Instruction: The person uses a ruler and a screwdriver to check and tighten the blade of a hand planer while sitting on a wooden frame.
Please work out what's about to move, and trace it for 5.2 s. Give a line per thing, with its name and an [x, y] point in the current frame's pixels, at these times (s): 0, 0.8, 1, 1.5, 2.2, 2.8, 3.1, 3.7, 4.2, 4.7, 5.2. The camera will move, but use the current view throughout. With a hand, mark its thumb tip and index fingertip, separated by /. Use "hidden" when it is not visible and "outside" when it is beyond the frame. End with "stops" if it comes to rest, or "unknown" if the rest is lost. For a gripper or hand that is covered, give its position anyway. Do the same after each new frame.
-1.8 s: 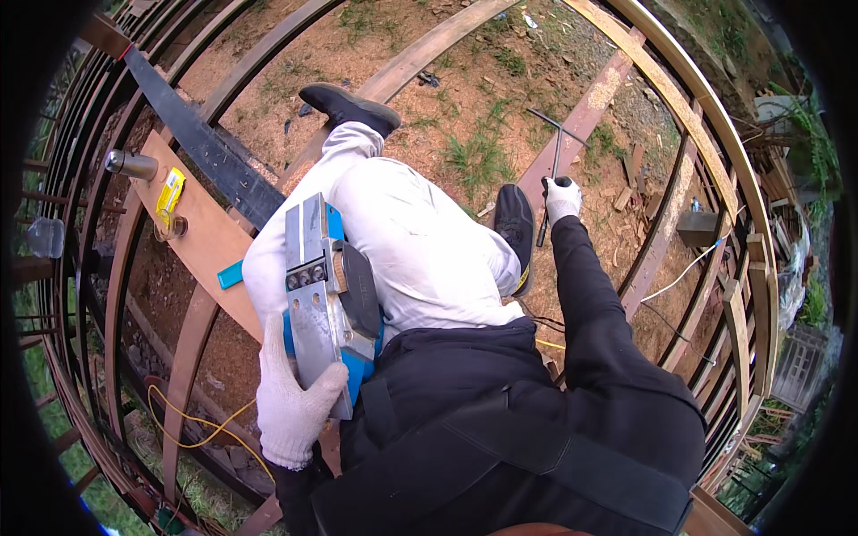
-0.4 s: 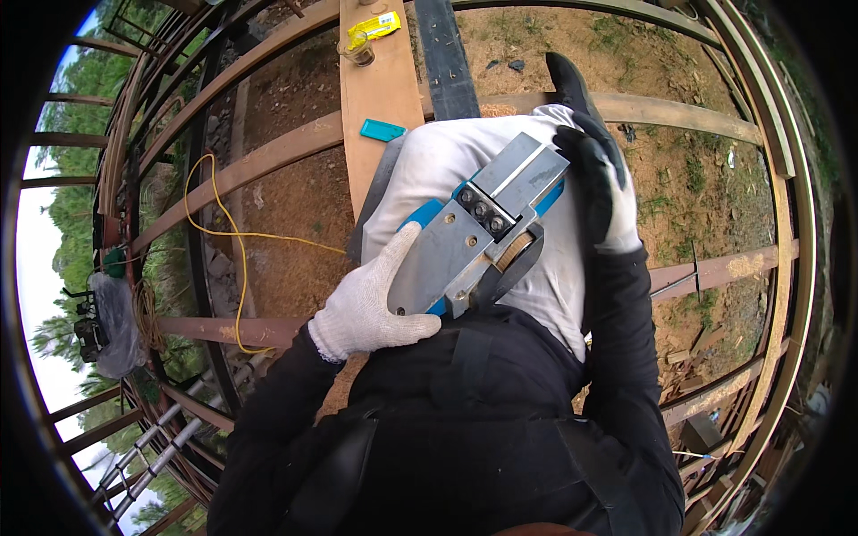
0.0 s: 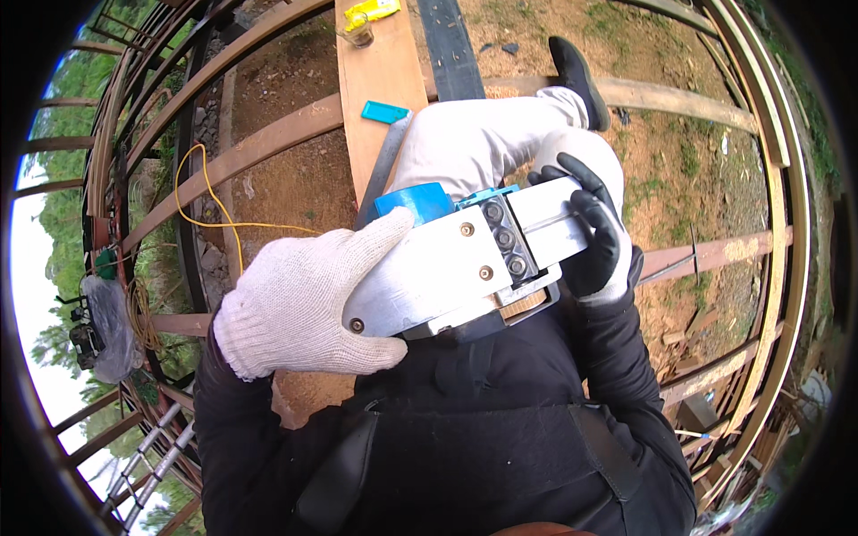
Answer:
blue and silver electric hand planer: [463, 261] [456, 240] [457, 241] [456, 246] [452, 265] [444, 262] [444, 261] [443, 261] [435, 251] [437, 242] [439, 245]
left hand: [389, 343]/[393, 217] [435, 222]/[447, 186] [453, 223]/[477, 200] [444, 229]/[473, 213] [435, 244]/[456, 206] [439, 219]/[459, 201] [437, 215]/[459, 203] [444, 228]/[462, 198] [441, 257]/[455, 199] [442, 233]/[459, 197] [436, 220]/[456, 198]
right hand: [578, 203]/[561, 163] [549, 198]/[536, 188] [548, 202]/[534, 188] [545, 205]/[533, 189] [552, 231]/[542, 206] [550, 230]/[538, 200] unknown

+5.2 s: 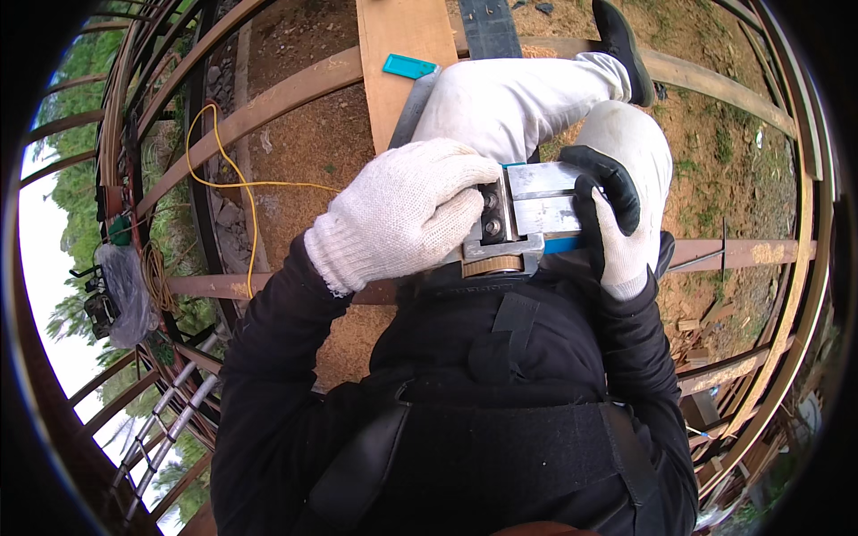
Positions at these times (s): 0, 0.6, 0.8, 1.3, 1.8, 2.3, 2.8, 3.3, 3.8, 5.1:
blue and silver electric hand planer: [468, 224] [475, 223] [476, 218] [474, 206] [474, 207] [479, 207] [450, 207] [446, 199] [455, 208] [483, 220]
steel square ruler with teal handle: [409, 115] [409, 115] [409, 115] [409, 115] [409, 115] [409, 115] [409, 115] [410, 90] [408, 121] [764, 130]
left hand: [466, 197]/[491, 172] [475, 194]/[497, 159] [479, 189]/[499, 154] [470, 176]/[501, 151] [470, 166]/[495, 143] [478, 151]/[491, 134] [396, 101]/[391, 70] [414, 90]/[412, 78] [409, 110]/[402, 93] [472, 175]/[449, 76]
right hand: [586, 191]/[578, 155] [590, 185]/[586, 150] [586, 182]/[588, 142] [582, 185]/[581, 136] [585, 179]/[578, 138] [568, 190]/[577, 135] [557, 182]/[557, 129] [551, 191]/[548, 137] [574, 181]/[574, 144] [777, 112]/[732, 47]

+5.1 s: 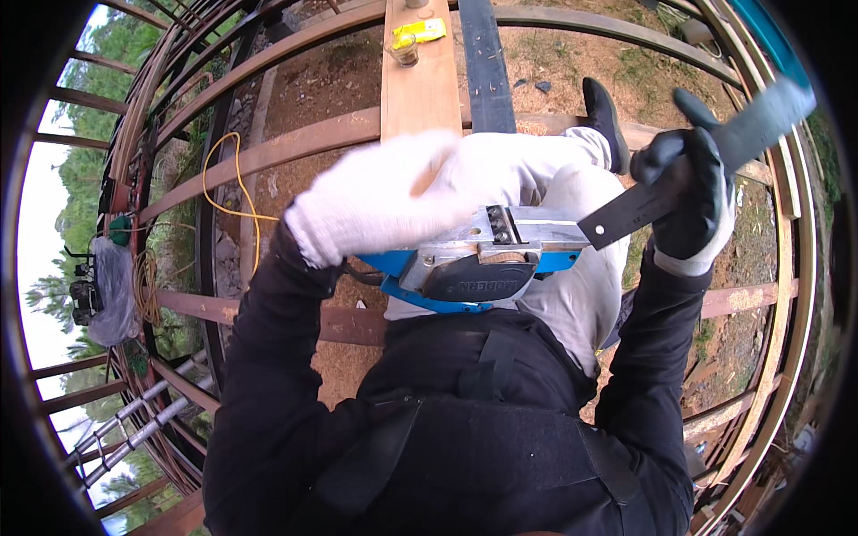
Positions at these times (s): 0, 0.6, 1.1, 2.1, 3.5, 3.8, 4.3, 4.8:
blue and silver electric hand planer: [472, 251] [488, 284] [498, 282] [485, 262] [486, 305] stops
steel square ruler with teal handle: [697, 163] [640, 201] [637, 215] [685, 318] [654, 390] [648, 399] [638, 398] [640, 396]
left hand: [466, 213]/[456, 140] [452, 335]/[504, 239] [455, 325]/[517, 261] [485, 208]/[495, 202] [500, 250]/[517, 244] stops
right hand: [703, 144]/[668, 104] [663, 179]/[642, 148] [617, 217]/[634, 179] [682, 298]/[670, 284] [654, 396]/[657, 357] [661, 356]/[642, 346] [650, 357]/[626, 345] [655, 350]/[632, 337]

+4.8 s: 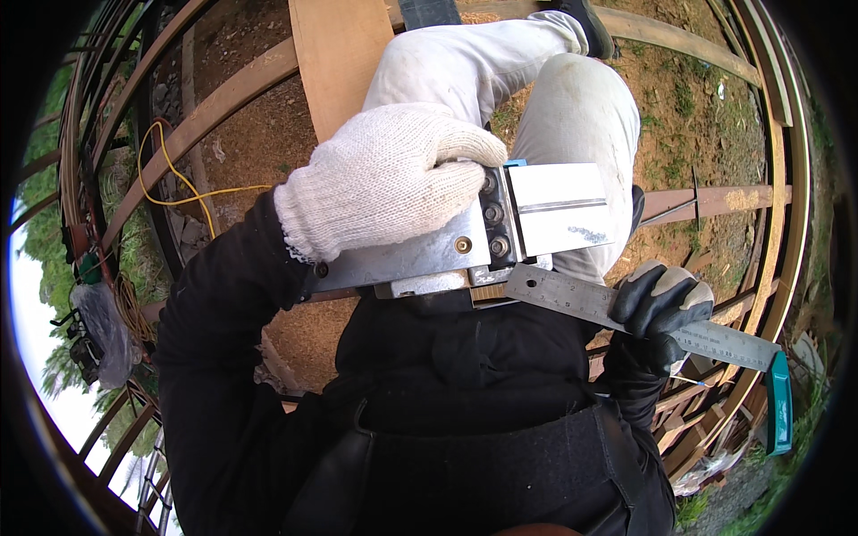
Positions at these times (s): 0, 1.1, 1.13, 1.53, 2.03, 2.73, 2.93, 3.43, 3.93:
blue and silver electric hand planer: [460, 240] [450, 184] [449, 184] [414, 189] [444, 190] [437, 191] stops
steel square ruler with teal handle: [654, 320] [698, 171] [693, 165] [358, 34] [345, 174] [368, 169] [368, 169] [373, 169] [388, 168]
left hand: [460, 171]/[484, 159] [443, 132]/[453, 113] [444, 130]/[455, 109] [436, 109]/[471, 57] [291, 89]/[340, 122] [316, 93]/[398, 72] [306, 96]/[389, 71] [330, 89]/[393, 90] [338, 73]/[391, 49]
right hand: [673, 275]/[648, 264] [653, 166]/[657, 134] [650, 158]/[655, 127] [403, 189]/[408, 76] [497, 117]/[466, 89] [469, 132]/[424, 92] [463, 116]/[433, 91] [468, 114]/[430, 85] [486, 54]/outside

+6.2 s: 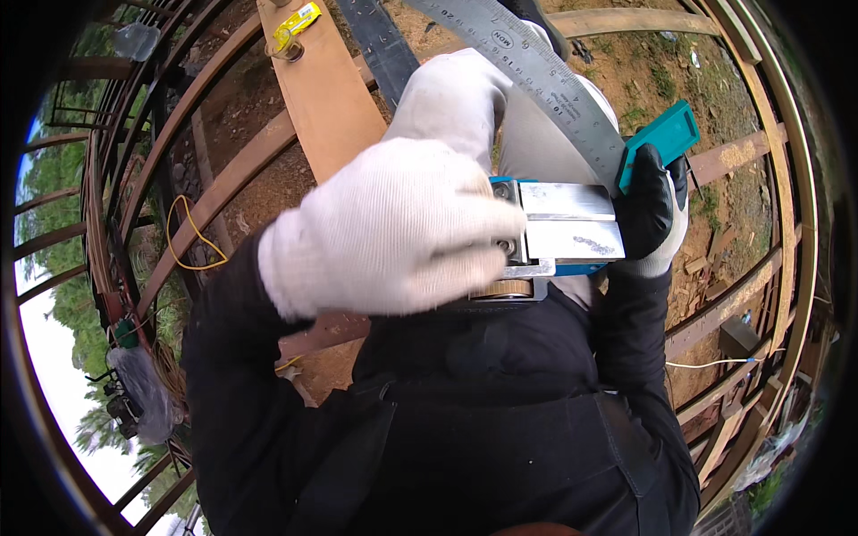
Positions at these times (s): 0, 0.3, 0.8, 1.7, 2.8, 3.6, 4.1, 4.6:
blue and silver electric hand planer: [489, 239] [469, 229] [462, 212] [446, 200] [440, 195] stops
steel square ruler with teal handle: [536, 70] [463, 94] [427, 89] [379, 154] [370, 152] stops
left hand: [467, 248]/[493, 211] [477, 327]/[509, 285] [493, 296]/[497, 247] [485, 269]/[482, 212] [475, 256]/[465, 197] stops
right hand: [643, 151]/[637, 134] [629, 134]/[622, 119] [572, 92]/[555, 81] [462, 101]/[454, 87] [444, 100]/[437, 82] [444, 101]/[436, 87] [445, 101]/[434, 82] [445, 99]/[433, 74]

